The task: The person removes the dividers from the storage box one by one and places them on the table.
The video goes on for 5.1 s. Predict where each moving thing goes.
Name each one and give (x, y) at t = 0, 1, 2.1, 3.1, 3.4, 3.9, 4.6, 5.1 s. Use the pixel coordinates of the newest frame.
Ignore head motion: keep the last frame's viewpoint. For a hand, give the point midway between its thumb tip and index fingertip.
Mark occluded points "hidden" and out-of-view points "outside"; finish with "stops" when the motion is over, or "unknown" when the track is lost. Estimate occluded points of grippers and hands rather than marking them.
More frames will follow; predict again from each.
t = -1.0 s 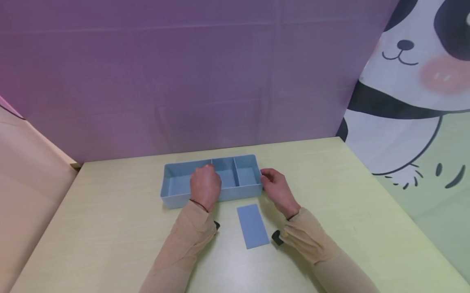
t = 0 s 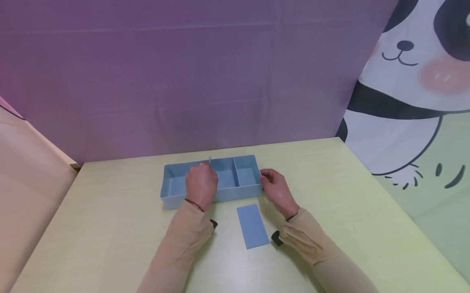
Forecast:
blue plastic divider: (211, 168) (207, 175) (205, 171) (208, 173) (208, 178) (212, 190) (217, 211) (220, 220)
left hand: (211, 173) (201, 170) (196, 168) (199, 173) (199, 178) (203, 191) (206, 209) (211, 218)

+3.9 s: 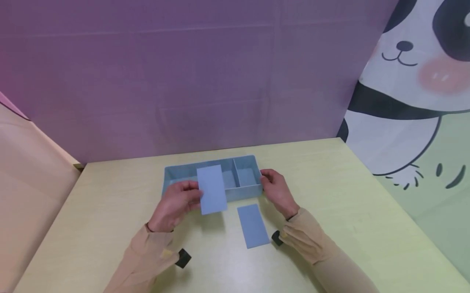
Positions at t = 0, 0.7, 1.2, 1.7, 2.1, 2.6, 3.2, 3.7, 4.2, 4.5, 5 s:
blue plastic divider: (212, 190) (217, 211) (220, 219) (222, 226) (221, 227) (222, 229) (222, 231) (222, 233) stops
left hand: (204, 191) (207, 209) (212, 217) (215, 224) (214, 226) (214, 227) (213, 229) stops

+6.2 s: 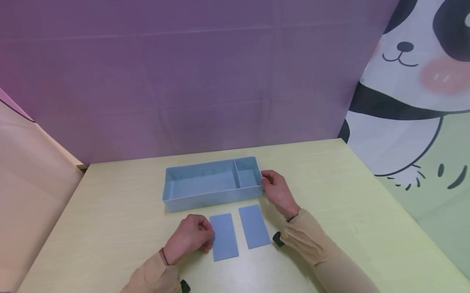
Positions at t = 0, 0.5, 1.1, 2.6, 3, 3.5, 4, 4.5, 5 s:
left hand: (214, 234) (216, 233) (218, 230) (223, 218) (224, 210) (226, 202) (228, 194) (230, 190) (234, 184)

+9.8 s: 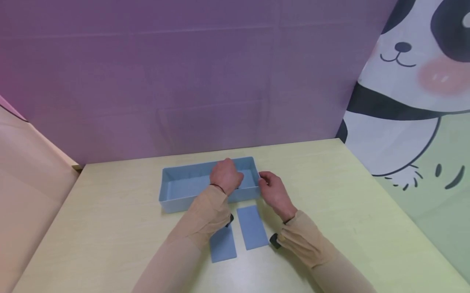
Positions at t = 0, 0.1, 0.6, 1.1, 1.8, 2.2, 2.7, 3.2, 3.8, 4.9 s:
left hand: (237, 179) (237, 179) (238, 177) (238, 176) (236, 176) (234, 175) (233, 174) (232, 174) (229, 174) (226, 173)

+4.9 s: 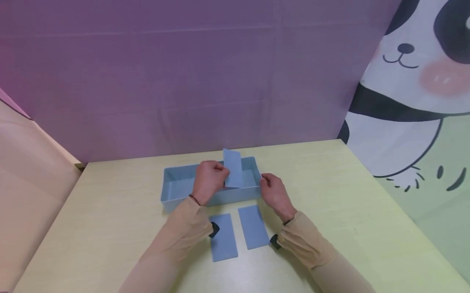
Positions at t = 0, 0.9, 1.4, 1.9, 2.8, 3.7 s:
blue plastic divider: (233, 168) (225, 184) (218, 198) (208, 212) (192, 231) (189, 238)
left hand: (227, 173) (218, 187) (211, 201) (200, 215) (184, 233) (180, 239)

